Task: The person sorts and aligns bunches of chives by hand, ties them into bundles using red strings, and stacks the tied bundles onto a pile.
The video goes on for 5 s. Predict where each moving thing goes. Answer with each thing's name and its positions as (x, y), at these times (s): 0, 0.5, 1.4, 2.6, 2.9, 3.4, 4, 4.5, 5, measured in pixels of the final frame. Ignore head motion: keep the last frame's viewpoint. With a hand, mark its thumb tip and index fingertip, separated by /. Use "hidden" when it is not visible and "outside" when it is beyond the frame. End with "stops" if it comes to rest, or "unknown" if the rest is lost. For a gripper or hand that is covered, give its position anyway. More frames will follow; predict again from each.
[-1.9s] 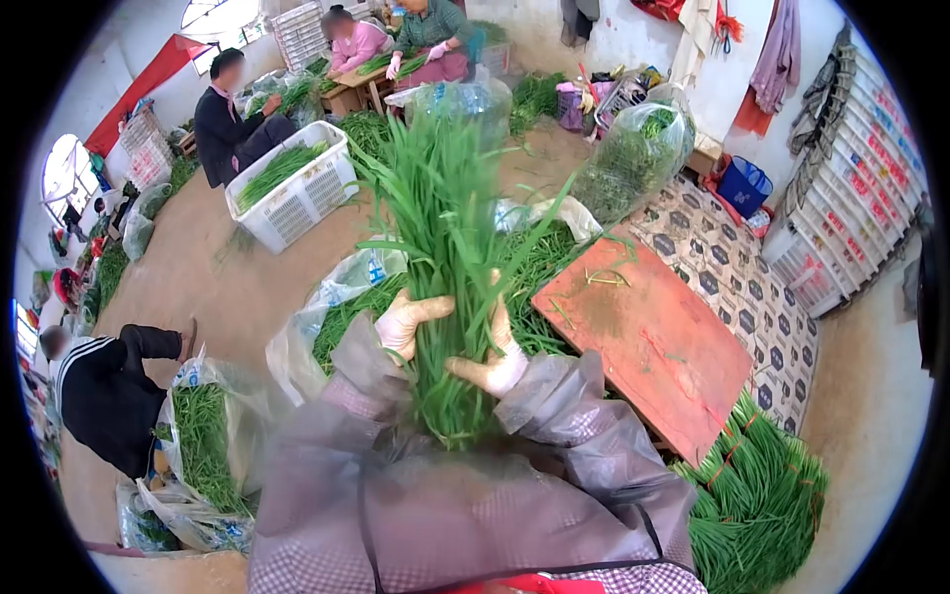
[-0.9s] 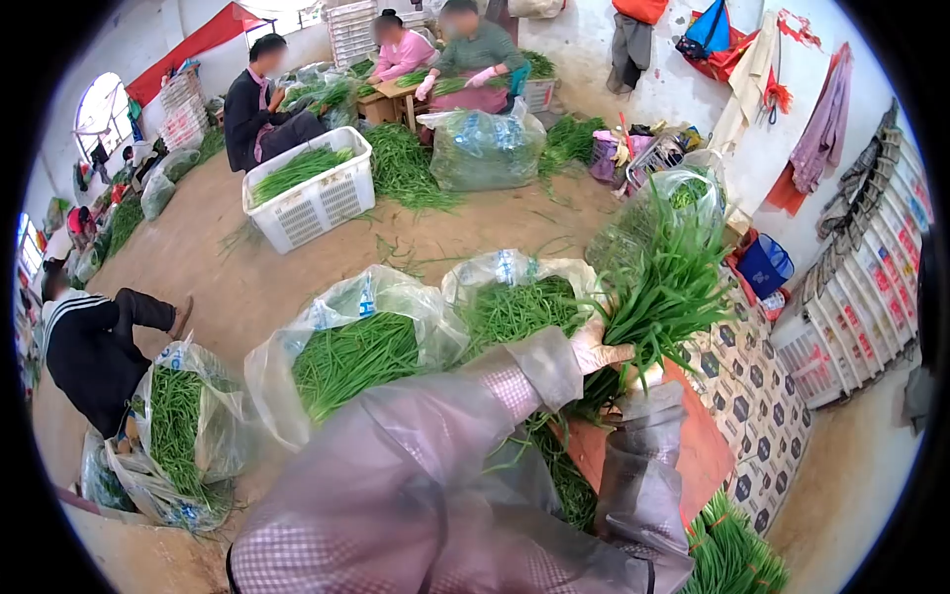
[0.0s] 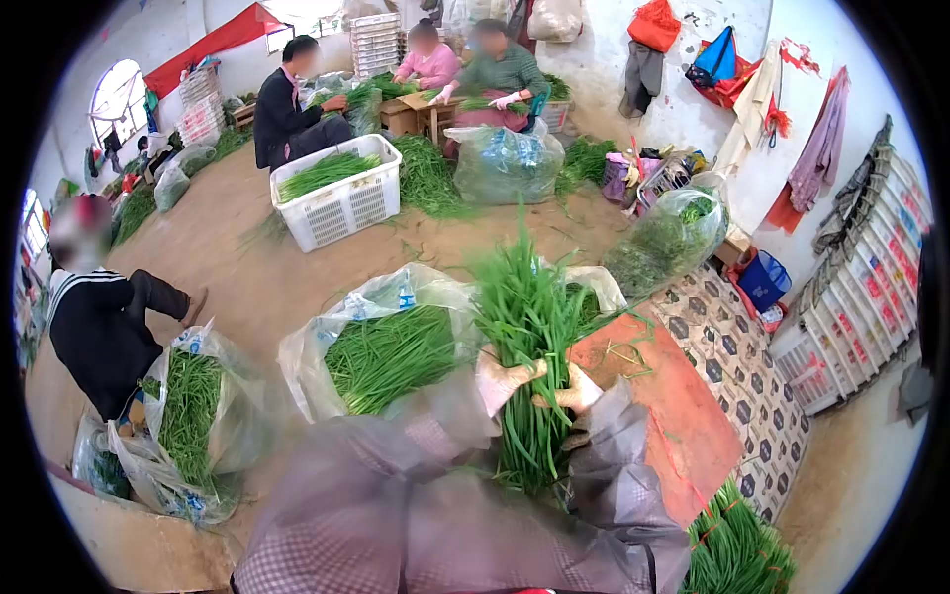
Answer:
bunch of green chives: (530, 356) (478, 355) (415, 370) (408, 370) (410, 374) (412, 374) (409, 367) (417, 369) (410, 380)
left hand: (544, 365)/(542, 342) (489, 376)/(499, 326) (357, 319)/(357, 325) (357, 323)/(358, 329) (343, 329)/(343, 333) (343, 334)/(343, 336) (342, 346)/(343, 348) (341, 350)/(343, 349) (331, 343)/(331, 344)
right hand: (535, 404)/(527, 367) (479, 373)/(480, 334) (545, 411)/(541, 413) (448, 399)/(448, 388) (546, 430)/(546, 426) (564, 396)/(556, 393) (583, 389)/(573, 390) (459, 416)/(452, 415) (595, 423)/(590, 428)

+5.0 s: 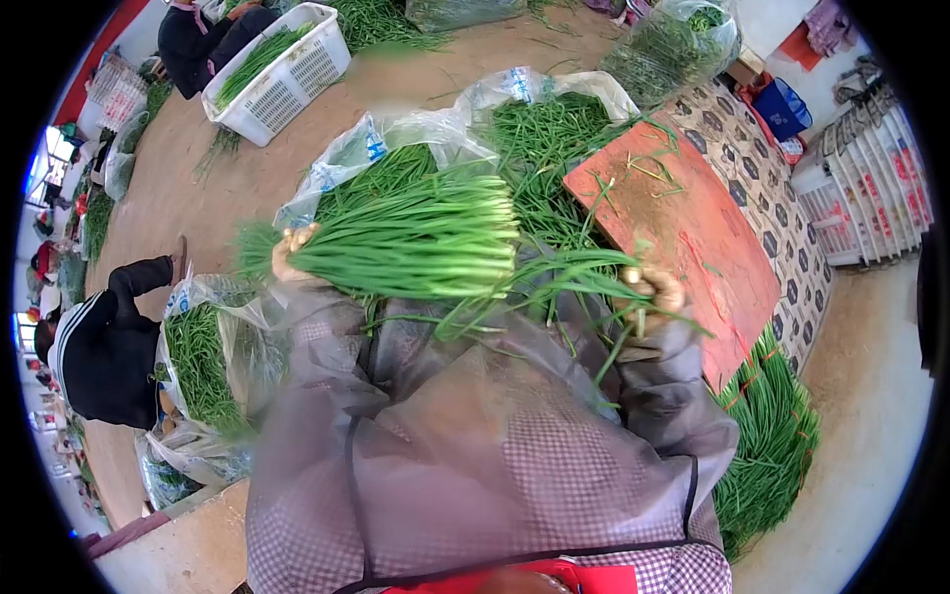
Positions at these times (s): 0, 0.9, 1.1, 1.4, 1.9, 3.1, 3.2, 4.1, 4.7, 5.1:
bunch of green chives: (393, 245) (384, 235) (375, 245) (381, 260) (366, 267) (367, 269) (366, 270) (368, 283) (358, 269) (365, 261)
left hand: (287, 239)/(287, 240) (282, 240)/(283, 244) (269, 250)/(270, 250) (266, 254)/(267, 247) (260, 260)/(259, 257) (260, 266)/(268, 255) (255, 273)/(263, 260) (254, 291)/(253, 280) (262, 257)/(268, 247) (265, 234)/(280, 228)
right hand: (637, 267)/(631, 275) (460, 285)/(449, 285) (566, 275)/(566, 280) (534, 275)/(522, 252) (598, 241)/(577, 230) (469, 258)/(492, 256) (480, 259)/(494, 256) (574, 291)/(571, 266) (509, 259)/(513, 261) (519, 279)/(517, 254)

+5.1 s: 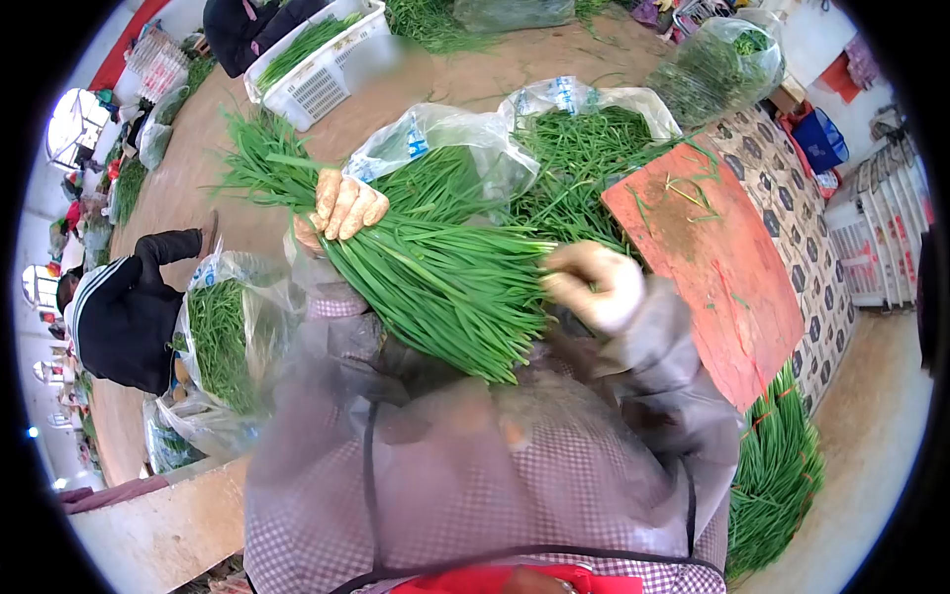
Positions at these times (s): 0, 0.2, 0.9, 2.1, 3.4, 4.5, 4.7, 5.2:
bunch of green chives: (401, 260) (403, 259) (443, 263) (421, 267) (422, 259) (426, 253) (427, 252) (434, 245)
left hand: (303, 222)/(318, 218) (304, 219)/(325, 214) (317, 231)/(330, 224) (313, 223)/(313, 220) (324, 227)/(326, 220) (331, 227)/(334, 221) stops
right hand: (551, 293)/(553, 268) (470, 294)/(477, 271) (537, 249)/(506, 209) (604, 272)/(596, 276) (586, 276)/(567, 271) (570, 253)/(563, 257) (570, 267)/(554, 272) (628, 236)/(615, 252)

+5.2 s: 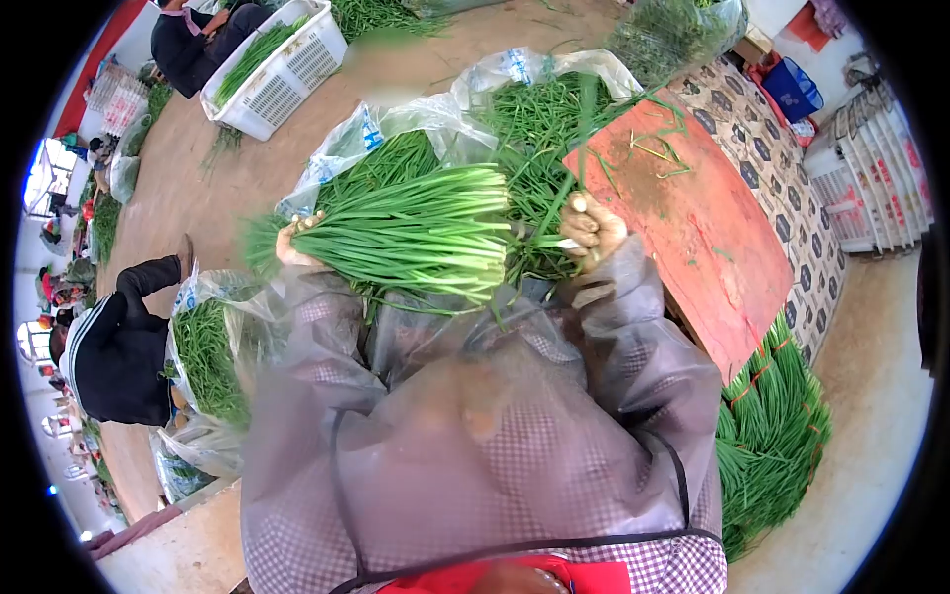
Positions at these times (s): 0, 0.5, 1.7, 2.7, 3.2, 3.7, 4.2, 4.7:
bunch of green chives: (393, 235) (391, 215) (401, 214) (401, 216) (402, 216) (396, 213) (370, 255) (363, 271)
left hand: (290, 226)/(296, 220) (298, 225)/(305, 223) (310, 229)/(320, 226) (318, 228)/(334, 219) (318, 234)/(336, 219) (304, 238)/(313, 225) (255, 251)/(255, 247) (248, 264)/(246, 257)
right hand: (586, 199)/(574, 217) (587, 202)/(574, 211) (473, 253)/(479, 231) (463, 239)/(456, 246) (569, 253)/(551, 239) (480, 236)/(482, 241) (537, 242)/(529, 250) (469, 293)/(457, 280)

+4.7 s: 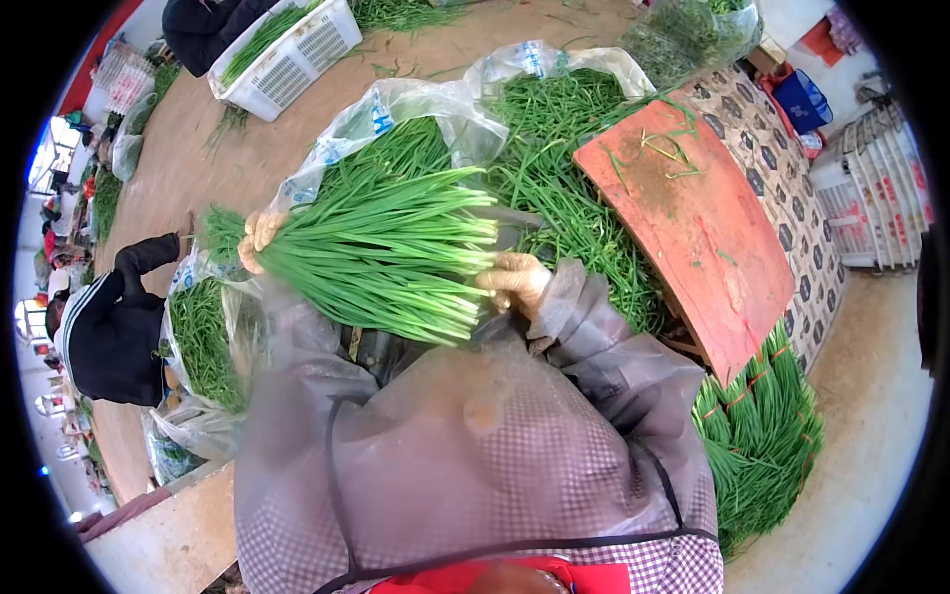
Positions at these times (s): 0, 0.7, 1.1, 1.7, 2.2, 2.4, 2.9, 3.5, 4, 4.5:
left hand: (250, 240)/(249, 234) (249, 243)/(247, 234) (251, 240)/(250, 233) (263, 239)/(262, 230) (271, 240)/(269, 234) (274, 238)/(273, 232) (278, 229)/(279, 224) stops
right hand: (477, 280)/(464, 266) (486, 252)/(483, 241) (464, 251)/(459, 235) (617, 218)/(611, 213) (558, 245)/(549, 250) (574, 235)/(565, 234) (553, 229)/(545, 238) (494, 247)/(490, 234) (571, 239)/(571, 232) (488, 282)/(481, 270)

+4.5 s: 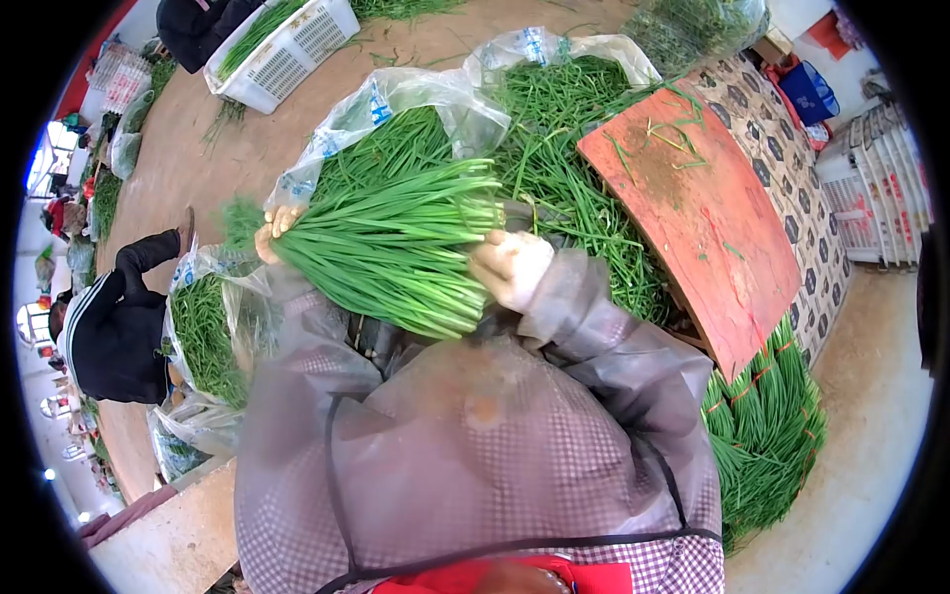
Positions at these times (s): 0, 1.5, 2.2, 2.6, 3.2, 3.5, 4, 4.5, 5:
bunch of green chives: (374, 247) (312, 280) (313, 285) (321, 280) (318, 288) (314, 297) (320, 290) (314, 283) (322, 265)
left hand: (270, 228)/(267, 221) (184, 304)/(190, 294) (187, 301)/(194, 293) (198, 290)/(207, 283) (188, 303)/(199, 305) (187, 315)/(197, 318) (197, 306)/(206, 308) (200, 284)/(209, 290) (211, 258)/(219, 262)
right hand: (489, 278)/(482, 266) (533, 180)/(503, 153) (470, 279)/(441, 249) (536, 232)/(537, 252) (472, 284)/(456, 251) (520, 280)/(515, 283) (452, 246)/(428, 210) (520, 227)/(509, 190) (432, 204)/(433, 194)

